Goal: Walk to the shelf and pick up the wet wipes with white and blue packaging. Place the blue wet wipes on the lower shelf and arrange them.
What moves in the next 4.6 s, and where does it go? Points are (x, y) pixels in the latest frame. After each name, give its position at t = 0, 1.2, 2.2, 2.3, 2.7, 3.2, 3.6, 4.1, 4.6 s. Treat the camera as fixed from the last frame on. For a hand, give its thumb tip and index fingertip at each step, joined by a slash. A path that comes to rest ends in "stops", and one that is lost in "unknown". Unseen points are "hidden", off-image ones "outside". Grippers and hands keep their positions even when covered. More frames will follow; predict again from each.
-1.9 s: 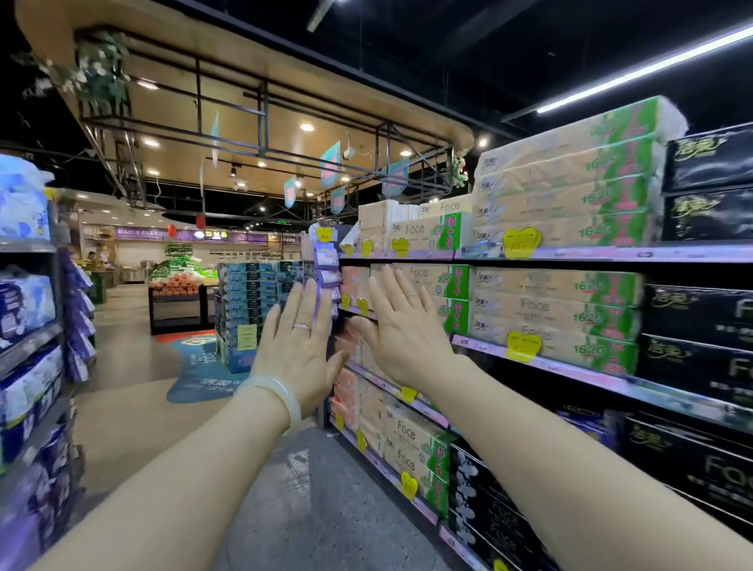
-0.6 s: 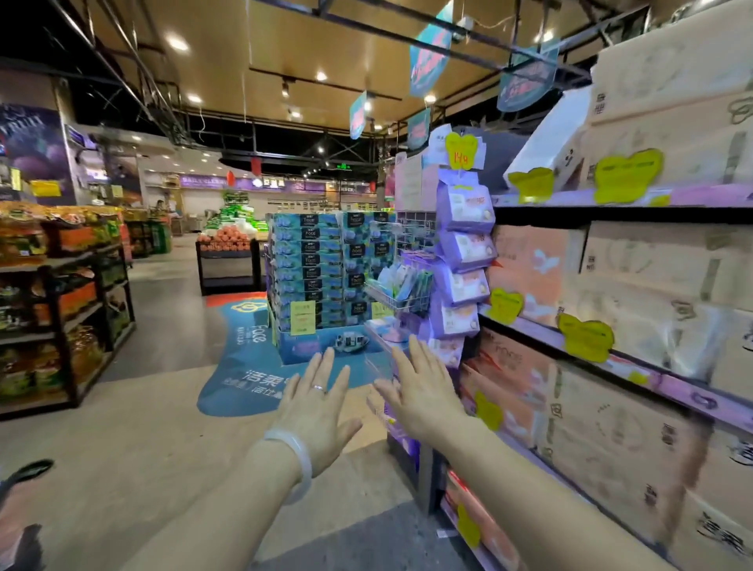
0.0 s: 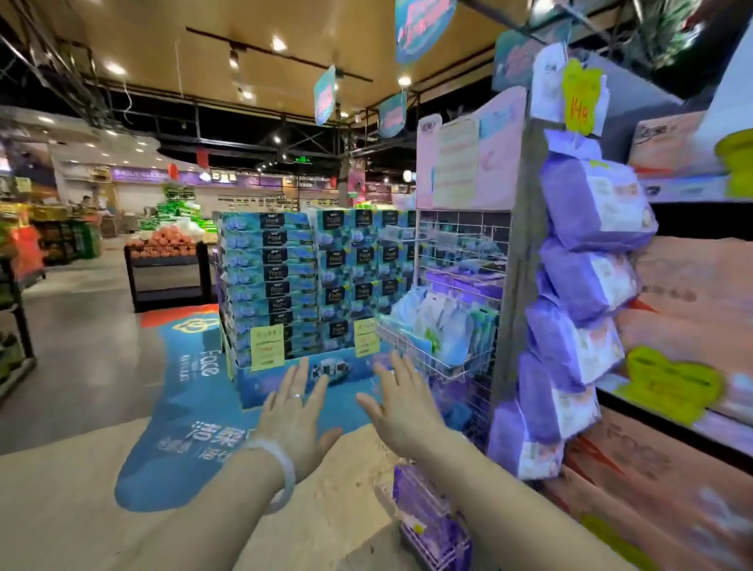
white and green wet wipes pack: hidden (423, 312) (391, 286) (389, 286) (399, 287) (415, 311) (409, 309) stops
wide white and blue EDI wipes pack: hidden hidden (385, 290) (384, 290) (394, 286) (409, 293) (376, 285) (347, 326) (368, 333)
left hand: (341, 419)/(323, 364) (408, 306)/(421, 291) (388, 277)/(390, 278) (386, 276)/(389, 278) (394, 275)/(401, 278) (414, 296)/(416, 290) (396, 309)/(409, 310) (359, 373)/(375, 374) (388, 357)/(384, 354)
right hand: (358, 391)/(375, 357) (422, 302)/(424, 304) (395, 312)/(414, 306) (394, 315)/(414, 308) (415, 300)/(437, 297) (440, 306)/(453, 312) (408, 306)/(419, 308) (361, 371)/(377, 379) (385, 368)/(392, 372)

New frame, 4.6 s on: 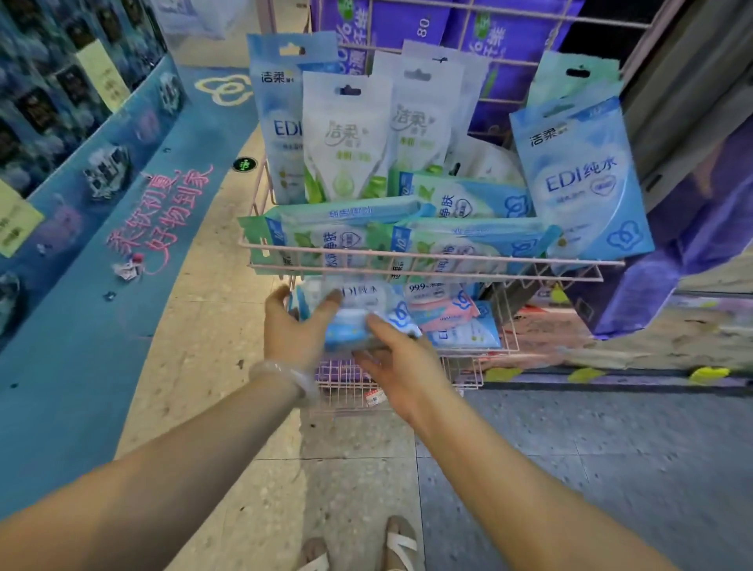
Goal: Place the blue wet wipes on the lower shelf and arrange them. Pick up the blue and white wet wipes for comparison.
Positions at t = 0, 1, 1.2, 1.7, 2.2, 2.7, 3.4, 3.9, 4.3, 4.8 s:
wide white and blue EDI wipes pack: (353, 311) (344, 300) stops
blue EDI wipes hanging pack: (581, 182) (581, 182) (581, 182) (581, 182) (583, 182) (736, 11) (370, 50) (416, 87) (308, 27) (247, 63)
white and green wet wipes pack: (485, 162) (485, 162) (485, 162) (485, 162) (485, 162) (485, 162) (516, 173) (594, 96) (600, 67) (437, 100)
pink and white wet wipes pack: (438, 301) (425, 303) (421, 303) (428, 303) (425, 307) stops
left hand: (337, 293)/(301, 286) (394, 343)/(370, 318) (392, 361)/(372, 332) (443, 341)/(426, 309) (580, 216)/(584, 171) (613, 101)/(558, 60) (386, 100)/(376, 70) (412, 119)/(411, 104) (313, 64)/(305, 54) (250, 96)/(244, 90)
right hand: (361, 321)/(369, 313) (443, 300)/(464, 296) (449, 304)/(450, 299) (472, 334)/(464, 320) (605, 181)/(640, 158) (699, 76)/(706, 59) (551, 185)/(557, 168) (593, 141)/(581, 133) (581, 120)/(599, 103) (444, 123)/(461, 109)

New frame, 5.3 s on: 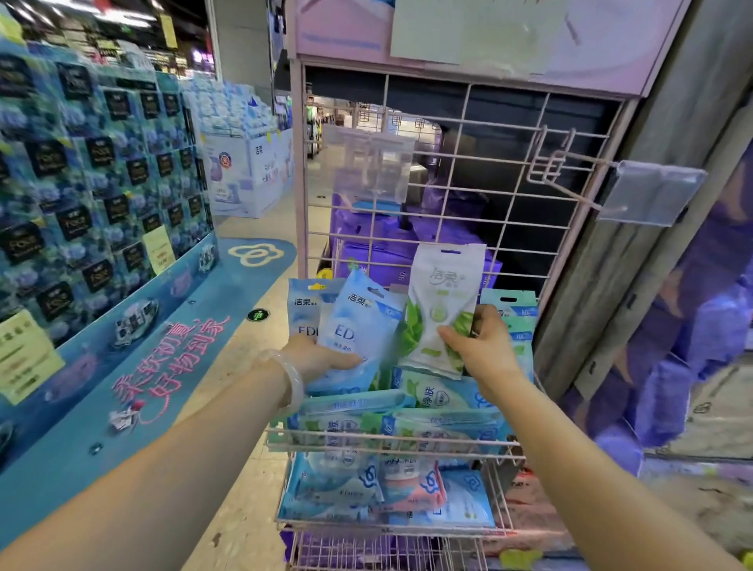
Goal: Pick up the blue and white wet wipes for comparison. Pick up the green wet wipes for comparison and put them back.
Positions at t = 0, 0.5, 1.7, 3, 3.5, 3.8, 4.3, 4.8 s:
white and green wet wipes pack: (334, 346) (311, 339) (390, 357) (343, 356) (335, 357) (302, 346) (370, 376) (375, 411)
blue EDI wipes hanging pack: (355, 333) (272, 288) (354, 308) (308, 300) (300, 290) (257, 293) (344, 311) (369, 325)
white and green wet wipes pack: (441, 308) (420, 290) (439, 373) stops
green and blue wet wipes pack: (441, 392) (441, 392) (570, 318) hidden (506, 330) (506, 330) hidden hidden
green and blue wet wipes pack: (445, 430) (445, 430) (445, 430) (515, 367) (511, 388) (511, 388) (511, 388) hidden
green and blue wet wipes pack: (341, 418) (341, 418) (341, 418) (341, 418) (343, 421) (333, 407) (505, 378) (506, 378)
left hand: (361, 358)/(344, 350) (289, 313)/(297, 301) (372, 330)/(374, 318) (330, 316)/(326, 301) (323, 309)/(318, 294) (280, 307)/(278, 292) (361, 335)/(362, 324) (376, 346)/(380, 335)
right hand: (440, 327)/(458, 315) (412, 319)/(428, 302) (573, 340)/(580, 333) (519, 369)/(515, 363) (380, 419)/(385, 397) (361, 416)/(359, 401) (517, 394)/(542, 368) (388, 384)/(395, 347)

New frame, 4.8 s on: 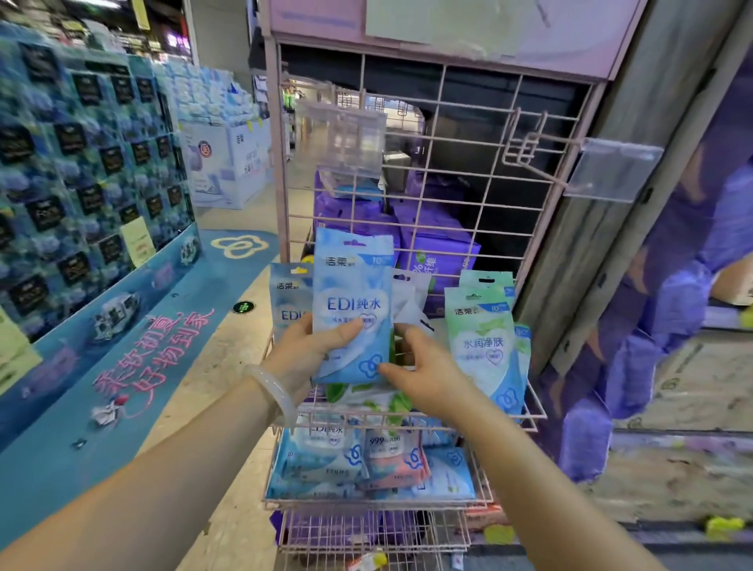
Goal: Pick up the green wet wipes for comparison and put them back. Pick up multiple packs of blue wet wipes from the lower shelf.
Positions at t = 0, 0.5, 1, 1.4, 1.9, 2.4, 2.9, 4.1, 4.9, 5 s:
white and green wet wipes pack: (359, 386) (363, 381) (372, 358) (392, 348) (379, 340) (388, 345) (384, 361) stops
blue EDI wipes hanging pack: (353, 306) (345, 301) (297, 342) stops
green and blue wet wipes pack: (485, 353) (485, 353) (485, 353) (485, 353) (485, 353) (485, 353) (484, 357) (503, 364) stops
left hand: (360, 325)/(364, 315) (343, 310)/(360, 302) (299, 355)/(248, 304) (388, 363)/(375, 333) (391, 356)/(379, 317) (405, 357)/(395, 317) (490, 368)/(481, 345) (525, 374)/(461, 312) (376, 512)/(375, 494) (379, 518)/(373, 501)
right hand: (372, 361)/(379, 327) (377, 368)/(376, 329) (404, 386)/(420, 351) (381, 374)/(405, 339) (365, 317)/(391, 311) (380, 311)/(403, 308) (512, 334)/(522, 341) (508, 315)/(517, 305) (431, 502)/(433, 493) (422, 483)/(433, 469)

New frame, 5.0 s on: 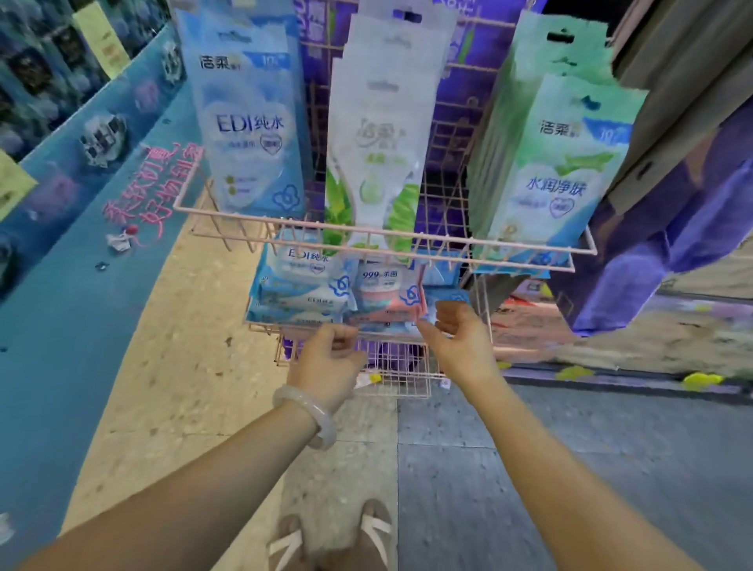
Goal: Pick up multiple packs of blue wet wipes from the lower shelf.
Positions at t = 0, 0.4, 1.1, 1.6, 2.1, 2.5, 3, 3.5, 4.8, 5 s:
blue EDI wipes hanging pack: (438, 306) (438, 306) (433, 315) (464, 307) (420, 385) (391, 386) (404, 359) (401, 352) (397, 333) (397, 329)
blue EDI wipes hanging pack: (440, 271) (440, 271) (440, 271) (440, 271) (440, 271) (437, 283) (422, 272) (458, 283) (385, 369) (387, 365)
blue EDI wipes hanging pack: hidden hidden hidden hidden (442, 315) (442, 315) (442, 315) (442, 315) (434, 311) (441, 298)
left hand: (363, 347)/(359, 332) (365, 348)/(359, 334) (387, 312)/(389, 295) (441, 324)/(451, 349) (410, 389)/(419, 379) (380, 387)/(383, 375) (395, 362)/(394, 347) (390, 355)/(390, 344) stops
right hand: (416, 319)/(431, 308) (394, 287)/(404, 289) (461, 306)/(463, 290) (481, 296)/(491, 284) (492, 327)/(493, 332) (446, 275)/(445, 279) (444, 282)/(448, 287) (471, 285)/(472, 287) (424, 312)/(431, 310) (450, 287)/(451, 284)

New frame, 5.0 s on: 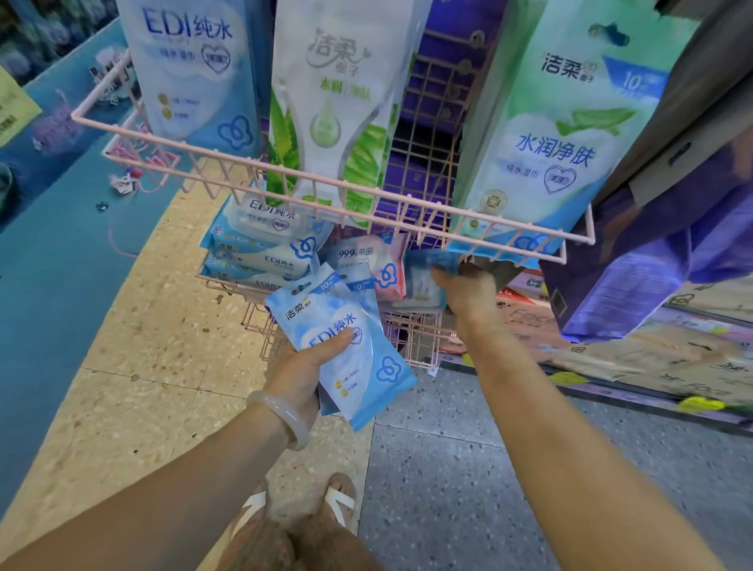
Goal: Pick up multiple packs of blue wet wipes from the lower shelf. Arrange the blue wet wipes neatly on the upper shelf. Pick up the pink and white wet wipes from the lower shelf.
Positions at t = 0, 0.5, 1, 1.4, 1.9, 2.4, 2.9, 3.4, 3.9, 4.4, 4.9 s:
wide white and blue EDI wipes pack: (266, 226) (266, 226) (266, 226) (266, 226) (266, 226) (266, 226) (266, 226) (266, 226) (266, 226) (259, 236) (266, 253)
blue EDI wipes hanging pack: (360, 306) (357, 392) (374, 394) (262, 208) outside outside outside outside outside outside hidden
blue EDI wipes hanging pack: (344, 345) (367, 350) (364, 377) (253, 224) outside outside outside outside (229, 18) outside hidden
blue EDI wipes hanging pack: (421, 280) (437, 316) (355, 351) (259, 326) (139, 13) outside (177, 33) (191, 81) (188, 95) (183, 69) (183, 69)
left hand: (353, 333)/(352, 326) (376, 319)/(381, 321) (375, 352)/(385, 334) (277, 345)/(246, 258) outside (179, 56)/outside (203, 68)/outside (188, 136)/(200, 10) (193, 59)/outside (222, 255)/(207, 233) (263, 254)/(223, 241)
right hand: (432, 269)/(435, 267) (466, 345)/(458, 321) (378, 345)/(388, 315) (245, 374)/(267, 257) (134, 2)/outside outside outside outside outside (346, 314)/(339, 307) (276, 293)/(300, 265)

